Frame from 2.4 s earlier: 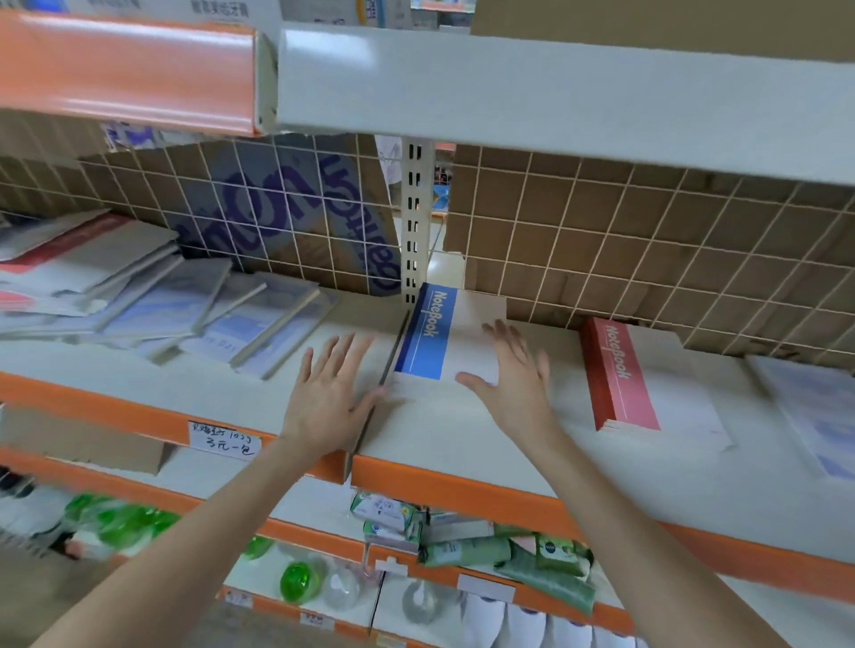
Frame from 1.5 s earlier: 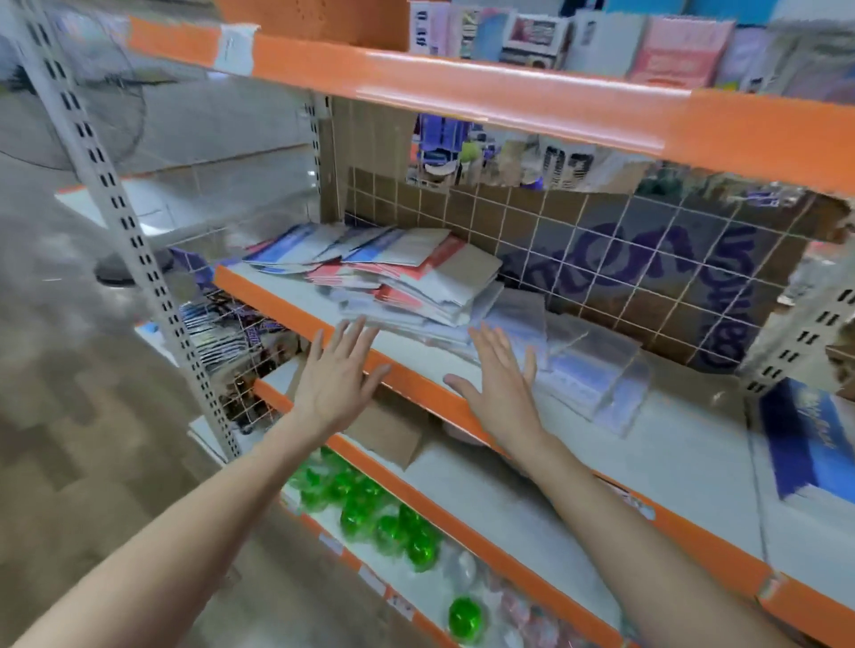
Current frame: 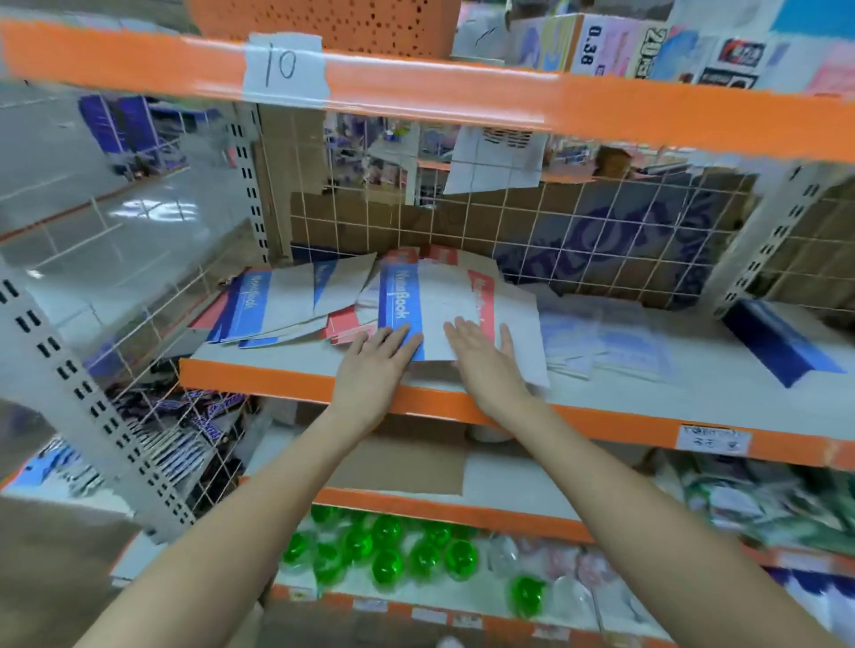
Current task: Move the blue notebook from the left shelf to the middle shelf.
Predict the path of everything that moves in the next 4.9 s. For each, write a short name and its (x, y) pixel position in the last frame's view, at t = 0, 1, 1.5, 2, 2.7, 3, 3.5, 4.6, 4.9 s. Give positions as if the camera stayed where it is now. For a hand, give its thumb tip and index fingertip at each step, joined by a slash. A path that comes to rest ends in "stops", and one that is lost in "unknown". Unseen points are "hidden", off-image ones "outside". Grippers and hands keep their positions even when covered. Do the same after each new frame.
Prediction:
blue and white notebook: (427, 310) (450, 293) (458, 314) (611, 333) outside (816, 348) (812, 339) stops
left hand: (401, 356)/(417, 320) (436, 326)/(451, 288) (432, 342)/(461, 305) (582, 359)/(629, 325) (844, 385)/outside (824, 383)/(840, 353) (823, 368)/(797, 339) (816, 370)/(786, 342) (831, 394)/(782, 348)
right hand: (469, 359)/(449, 314) (494, 328)/(477, 293) (506, 361)/(480, 317) (663, 408)/(655, 337) outside outside outside/(852, 348) outside/(845, 348) (853, 382)/outside

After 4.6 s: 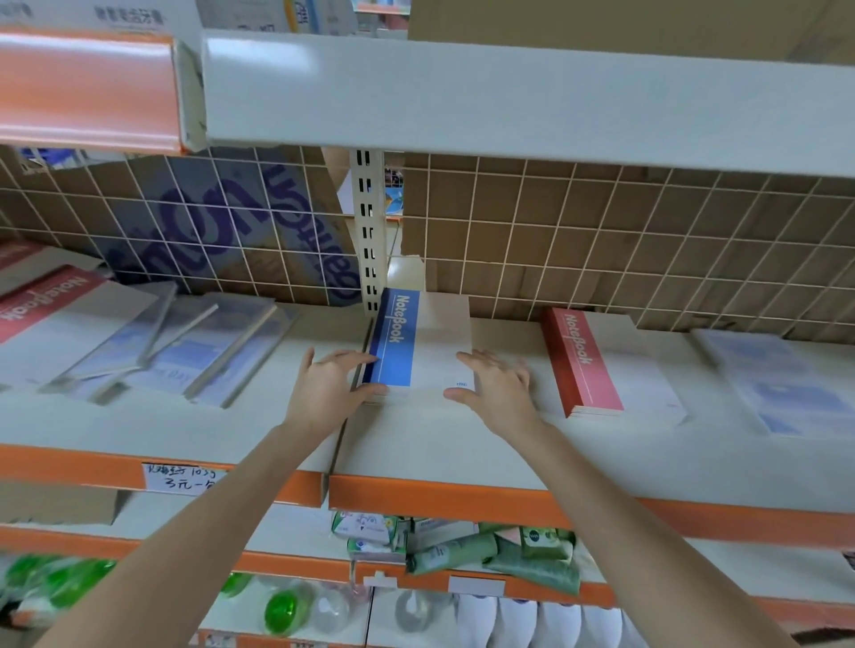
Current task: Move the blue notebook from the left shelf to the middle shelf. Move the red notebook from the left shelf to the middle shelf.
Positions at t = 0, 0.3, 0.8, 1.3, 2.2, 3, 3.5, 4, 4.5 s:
red and white notebook: (60, 321) (60, 321) (60, 321) (64, 320) (154, 298) (615, 409) (606, 357) stops
left hand: (383, 379)/(370, 345) (367, 412)/(319, 357) (47, 431)/outside outside (52, 345)/(101, 304) (539, 444)/(606, 412) (595, 394)/(618, 360) (580, 409)/(572, 370) (588, 405)/(572, 369)
right hand: (444, 385)/(459, 347) (400, 395)/(430, 324) (123, 421)/(163, 332) (22, 391)/(41, 327) (150, 364)/(118, 296) (670, 505)/(644, 418) (678, 418)/(635, 365) (643, 423)/(638, 375) (648, 412)/(648, 376)

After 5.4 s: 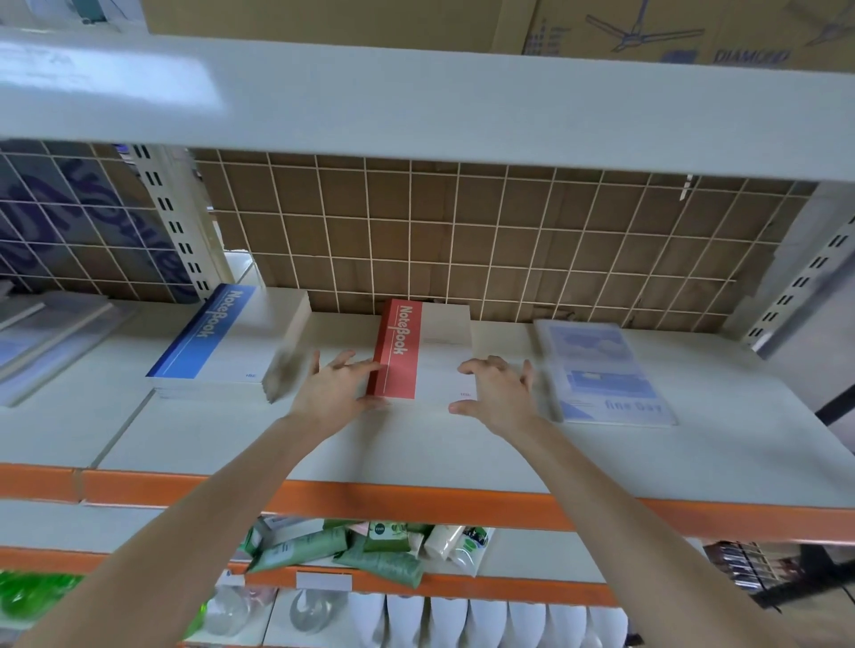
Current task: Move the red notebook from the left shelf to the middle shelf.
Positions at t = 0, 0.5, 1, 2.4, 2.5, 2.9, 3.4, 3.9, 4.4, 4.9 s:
red and white notebook: outside outside outside outside outside outside outside (251, 479) (419, 390) (430, 361)
left hand: (386, 396)/(383, 353) (267, 437)/(243, 372) outside outside outside outside outside (99, 549)/(130, 491) (339, 409)/(377, 370) (396, 416)/(402, 368)
right hand: (447, 402)/(459, 363) (283, 451)/(290, 370) outside outside outside outside outside (148, 646)/(147, 525) (416, 468)/(401, 385) (442, 417)/(439, 364)

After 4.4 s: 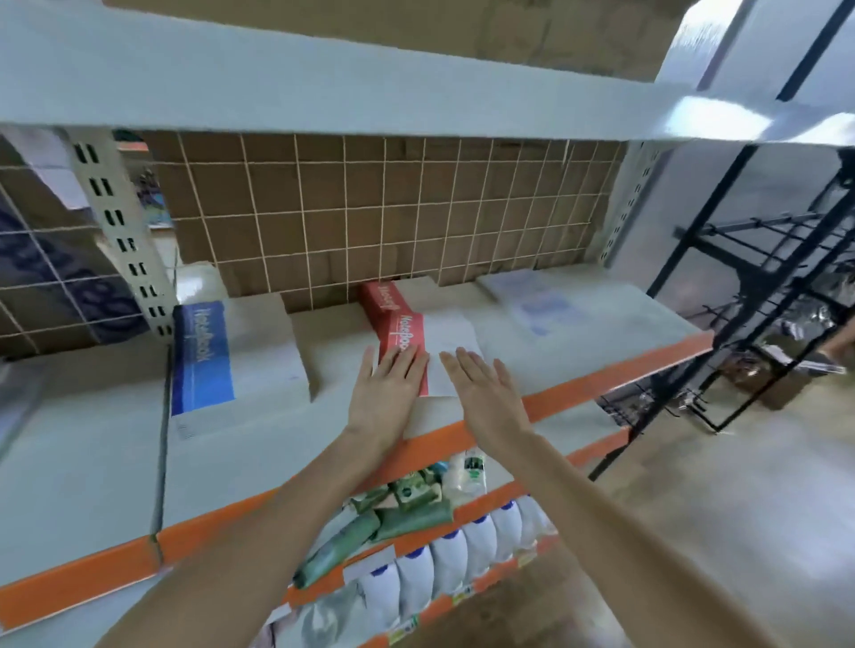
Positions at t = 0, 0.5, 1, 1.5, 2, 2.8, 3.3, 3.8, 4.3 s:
red and white notebook: (430, 351) (426, 325) (430, 323) (424, 317) (423, 317) (412, 314) stops
left hand: (401, 377)/(423, 334) (436, 372)/(419, 334) (415, 370)/(398, 343) (403, 359)/(394, 335) (405, 360)/(391, 335) (360, 411)/(321, 366) outside unknown
right hand: (481, 398)/(447, 340) (459, 365)/(442, 324) (472, 356)/(467, 318) (464, 345)/(460, 319) (466, 347)/(460, 321) (404, 367)/(389, 315) outside outside outside

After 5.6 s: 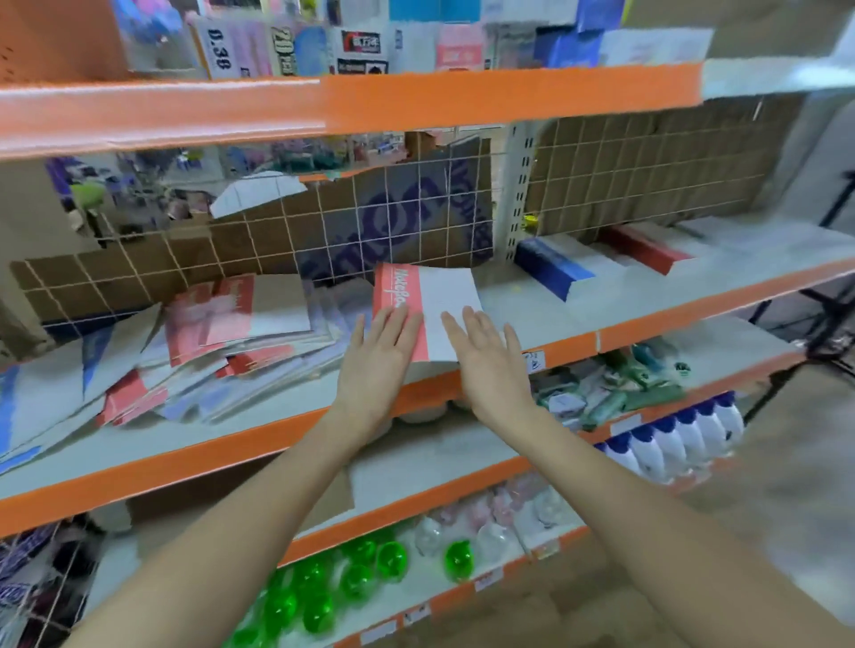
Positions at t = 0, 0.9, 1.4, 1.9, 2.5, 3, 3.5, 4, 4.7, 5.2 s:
red and white notebook: (427, 311) (730, 280) (687, 253) (665, 248) (663, 245) (660, 245) (661, 245) (654, 238) stops
left hand: (394, 342)/(414, 298) (725, 311)/(750, 265) (688, 264)/(703, 237) (697, 265)/(668, 251) (673, 261)/(663, 248) (671, 263)/(656, 251) (670, 263)/(655, 251) (695, 257)/(660, 238) (579, 351)/(543, 323) (367, 429)/(303, 400)
right hand: (468, 373)/(449, 302) (783, 318)/(768, 272) (738, 265)/(707, 241) (695, 270)/(680, 244) (701, 260)/(689, 245) (697, 260)/(687, 245) (696, 260)/(685, 246) (700, 263)/(686, 230) (600, 332)/(565, 292) (404, 373)/(379, 322)

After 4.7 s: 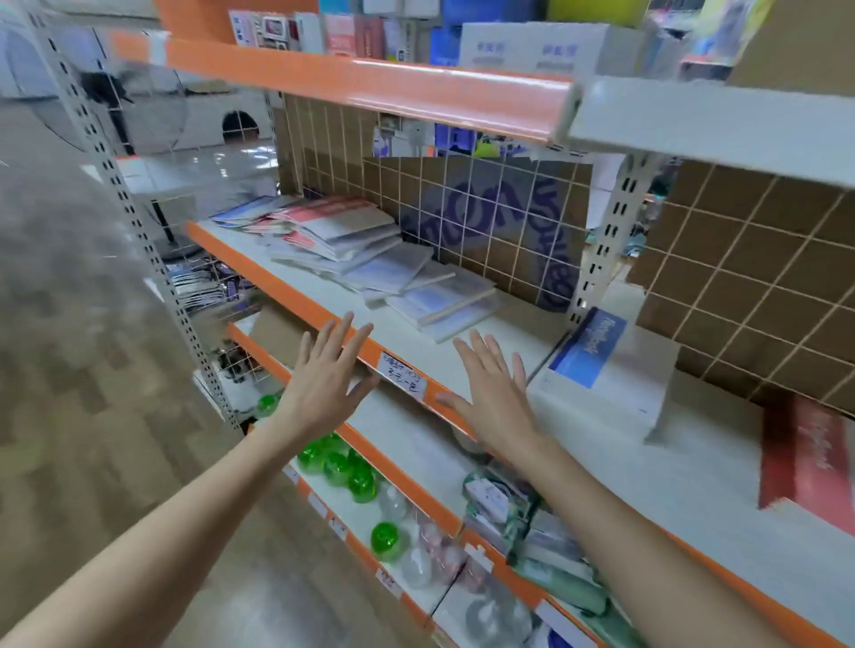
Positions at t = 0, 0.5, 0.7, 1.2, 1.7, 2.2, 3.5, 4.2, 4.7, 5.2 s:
red and white notebook: (341, 216) (341, 216) (341, 216) (340, 220) (317, 238) (331, 283) outside outside outside outside
left hand: (378, 371)/(368, 319) (226, 279)/(219, 240) (248, 249)/(246, 213) (300, 243)/(316, 205) (276, 236)/(297, 222) (291, 277)/(313, 260) (763, 530)/outside outside/(848, 490) outside/(822, 466) outside/(791, 473)
right hand: (433, 389)/(456, 335) (288, 281)/(316, 246) (293, 246)/(322, 216) (311, 241)/(337, 222) (298, 271)/(306, 234) (288, 323)/(308, 278) outside outside outside outside

